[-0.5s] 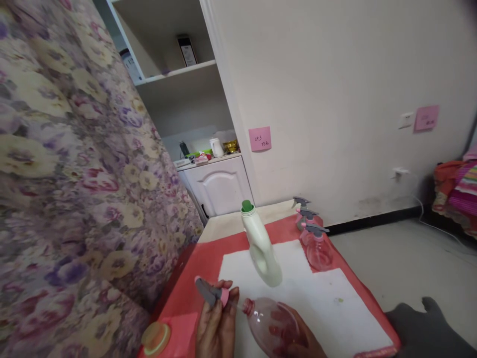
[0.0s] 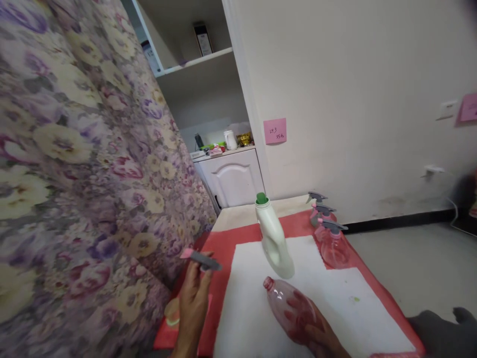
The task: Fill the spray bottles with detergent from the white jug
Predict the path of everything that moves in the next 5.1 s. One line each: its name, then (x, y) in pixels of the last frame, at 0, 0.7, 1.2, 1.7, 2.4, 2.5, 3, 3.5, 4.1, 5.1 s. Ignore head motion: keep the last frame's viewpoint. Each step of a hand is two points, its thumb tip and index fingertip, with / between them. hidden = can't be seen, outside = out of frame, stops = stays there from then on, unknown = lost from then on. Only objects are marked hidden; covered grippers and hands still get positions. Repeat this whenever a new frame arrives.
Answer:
translucent pink spray bottle: (292, 309) (292, 311) (287, 309) (254, 297) (250, 288) (250, 288) (247, 284) (247, 284) (247, 286) (242, 290)
gray and pink spray head with tube: (203, 261) (223, 281) (221, 284) stops
white detergent jug with green spout: (274, 239) (274, 239) (274, 239) (274, 239) (274, 239) (274, 239) (272, 238) (275, 241) (300, 273) (307, 292)
left hand: (212, 268)/(209, 255) (216, 291)/(223, 288) (216, 292)/(222, 282) (248, 309)/(254, 279) (249, 299)/(244, 272) (249, 300)/(244, 272) (246, 295)/(240, 270) stops
right hand: (311, 328)/(297, 295) (312, 327)/(296, 296) (305, 322)/(291, 293) (269, 316)/(265, 291) (288, 265)/(295, 253) (286, 259)/(292, 247) (271, 248)/(275, 245) (271, 240)/(278, 249) (286, 258)/(295, 261) (281, 280)/(272, 259)

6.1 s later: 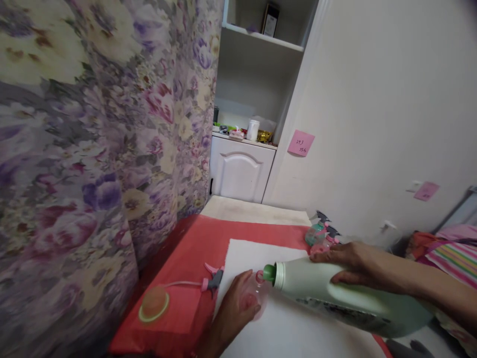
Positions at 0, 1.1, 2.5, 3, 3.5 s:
white detergent jug with green spout: (347, 294) (345, 283) hidden (345, 280) (345, 278)

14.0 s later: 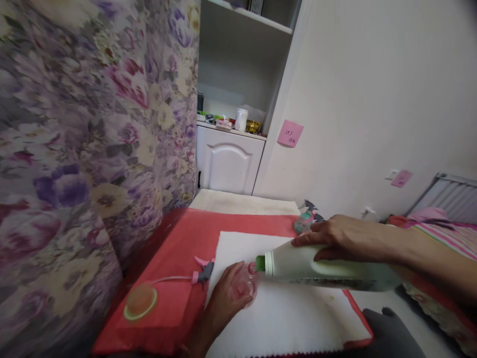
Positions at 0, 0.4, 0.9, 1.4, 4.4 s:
white detergent jug with green spout: (330, 264) (330, 263) (330, 264) (330, 264) (279, 240)
left hand: (245, 298)/(245, 265) (245, 297)/(245, 264) (245, 298)/(245, 264) (244, 298)/(245, 264) (253, 290)/(240, 261)
right hand: (317, 255)/(293, 245) (316, 255)/(294, 245) (316, 256)/(293, 245) (315, 257)/(292, 245) (282, 261)/(282, 259)

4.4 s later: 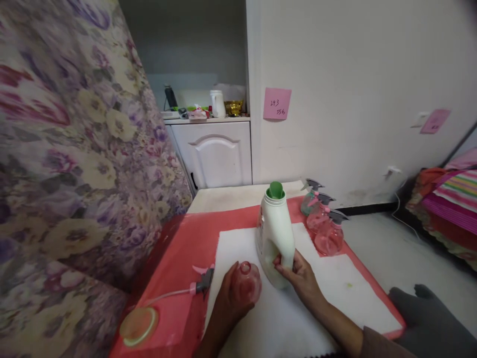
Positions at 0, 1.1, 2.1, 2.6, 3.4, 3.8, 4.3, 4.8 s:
gray and pink spray head with tube: (203, 281) (203, 281) (203, 281) (203, 281) (203, 274) (185, 251) (223, 255) (240, 257)
white detergent jug with green spout: (275, 238) (276, 237) (267, 224) stops
left hand: (252, 297)/(238, 265) (237, 314)/(228, 291) (242, 307)/(225, 285) (234, 315)/(228, 290) (196, 286)/(205, 277) (204, 267)/(197, 251) (238, 270)/(230, 255) (250, 268)/(246, 260)
right hand: (278, 265)/(279, 260) (301, 298)/(295, 286) (274, 261)/(267, 248) (292, 321)/(276, 301) (291, 337)/(278, 329) stops

